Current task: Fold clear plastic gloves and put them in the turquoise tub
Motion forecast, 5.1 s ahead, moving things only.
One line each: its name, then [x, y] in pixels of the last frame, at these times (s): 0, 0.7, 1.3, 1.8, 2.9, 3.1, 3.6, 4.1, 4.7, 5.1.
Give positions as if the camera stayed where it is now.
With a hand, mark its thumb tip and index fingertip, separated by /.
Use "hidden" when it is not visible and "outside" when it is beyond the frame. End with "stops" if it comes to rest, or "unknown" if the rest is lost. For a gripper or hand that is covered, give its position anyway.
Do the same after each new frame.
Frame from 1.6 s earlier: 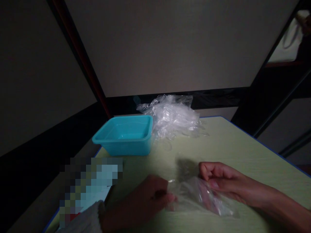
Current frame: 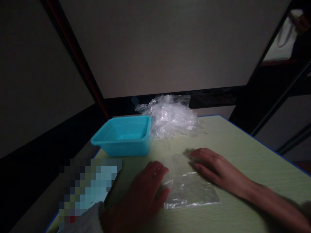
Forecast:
left hand: [162, 190]/[166, 173] [171, 219]/[172, 172] [172, 207]/[174, 174] [172, 222]/[171, 172] outside/[184, 186] outside/[184, 187] outside/[183, 190] [177, 229]/[176, 207] [174, 225]/[177, 207] [173, 215]/[178, 201]
right hand: [195, 163]/[189, 159] [193, 169]/[184, 157] [193, 208]/[175, 169] [196, 211]/[176, 167] [197, 205]/[180, 161] [197, 204]/[180, 163] [205, 204]/[188, 176] [216, 206]/[211, 212] [216, 193]/[212, 201] [209, 181]/[206, 184]

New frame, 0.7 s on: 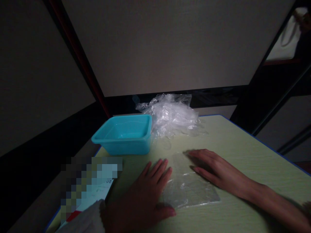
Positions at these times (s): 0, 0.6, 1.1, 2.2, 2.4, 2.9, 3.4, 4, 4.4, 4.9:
clear plastic glove: [189, 183] [189, 183] [189, 183] [189, 183] [189, 183] [189, 183] [189, 183] [185, 182] [185, 180] [187, 172]
left hand: [172, 218]/[173, 171] [172, 205]/[175, 173] [173, 220]/[172, 171] outside/[185, 185] outside/[185, 186] outside/[184, 189] [178, 227]/[177, 206] [175, 224]/[178, 205] [174, 213]/[179, 200] [169, 185]/[176, 191]
right hand: [194, 168]/[186, 156] [194, 207]/[176, 168] [197, 210]/[177, 166] [198, 204]/[181, 160] [198, 203]/[181, 162] [207, 204]/[189, 175] [217, 205]/[213, 211] [217, 192]/[213, 200] [211, 180]/[208, 183] [208, 166]/[212, 173]

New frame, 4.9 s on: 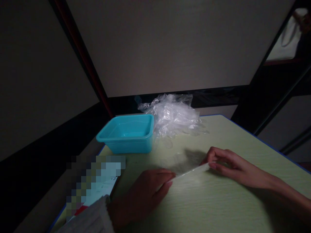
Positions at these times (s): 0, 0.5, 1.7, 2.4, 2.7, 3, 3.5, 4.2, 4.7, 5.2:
clear plastic glove: [189, 168] [193, 178] [188, 189] [188, 191] [187, 191] [186, 193] [182, 196] [183, 192] [182, 184] [182, 183]
left hand: [171, 181]/[178, 187] [172, 174]/[169, 195] [157, 167]/[160, 158] [159, 172]/[163, 158] [161, 176]/[163, 158] [162, 175]/[165, 157] [163, 170]/[172, 172] [165, 175]/[172, 162] [157, 163]/[161, 159] [157, 168]/[161, 159]
right hand: [209, 163]/[213, 170] [211, 161]/[214, 167] [196, 157]/[198, 158] [199, 160]/[189, 158] [200, 159]/[190, 157] [199, 164]/[194, 167] [201, 197]/[181, 163] [206, 206]/[184, 158] [203, 200]/[186, 155] [204, 203]/[185, 155]

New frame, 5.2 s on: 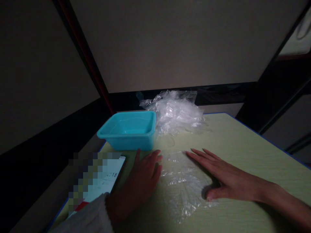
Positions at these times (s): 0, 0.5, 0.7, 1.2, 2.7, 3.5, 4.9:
left hand: [159, 166]/[163, 157] [158, 164]/[160, 154] [165, 169]/[167, 151] [162, 168]/[163, 151] [173, 204]/[185, 207] [166, 185]/[174, 173] [169, 180]/[170, 186]
right hand: [207, 203]/[188, 154] [207, 203]/[188, 153] [207, 203]/[188, 152] [206, 202]/[188, 152] [207, 202]/[188, 152] [208, 210]/[189, 157] [222, 201]/[225, 214]

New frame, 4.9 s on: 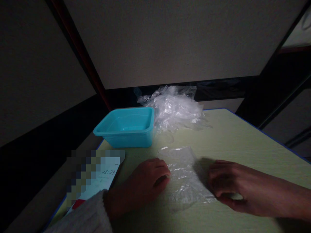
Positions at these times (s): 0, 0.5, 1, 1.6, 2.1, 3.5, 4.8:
clear plastic glove: [185, 178] [184, 178] [182, 177] [182, 177] [180, 172] [176, 159] [176, 160]
left hand: [168, 177]/[169, 182] [168, 176]/[169, 183] [167, 176]/[169, 183] [164, 171]/[167, 179] [159, 169]/[161, 173] [158, 170]/[155, 146] [157, 170]/[156, 145]
right hand: [221, 197]/[224, 210] [223, 196]/[226, 210] [215, 186]/[206, 189] [208, 181]/[203, 188] [208, 177]/[204, 182] [193, 152]/[191, 147] [188, 146]/[190, 149]

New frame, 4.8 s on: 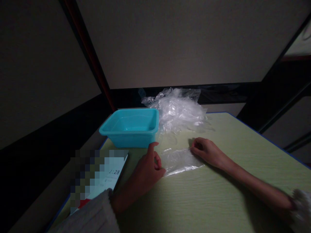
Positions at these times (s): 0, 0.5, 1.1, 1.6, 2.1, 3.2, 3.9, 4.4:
left hand: [161, 171]/[160, 146] [162, 170]/[161, 147] [162, 170]/[161, 147] [162, 170]/[161, 148] [162, 170]/[161, 149] [163, 167]/[161, 148] [158, 159]/[158, 145] [163, 165]/[166, 151]
right hand: [192, 148]/[194, 151] [191, 148]/[193, 150] [192, 147]/[193, 149] [192, 145]/[192, 148] [192, 148]/[193, 150] [192, 147]/[194, 150] [186, 160]/[178, 149] [183, 170]/[178, 149]

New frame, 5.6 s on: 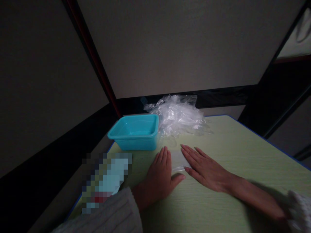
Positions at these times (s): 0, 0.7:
left hand: [183, 176]/[171, 153] [179, 194]/[188, 171]
right hand: [184, 169]/[180, 151] [195, 152]/[191, 154]

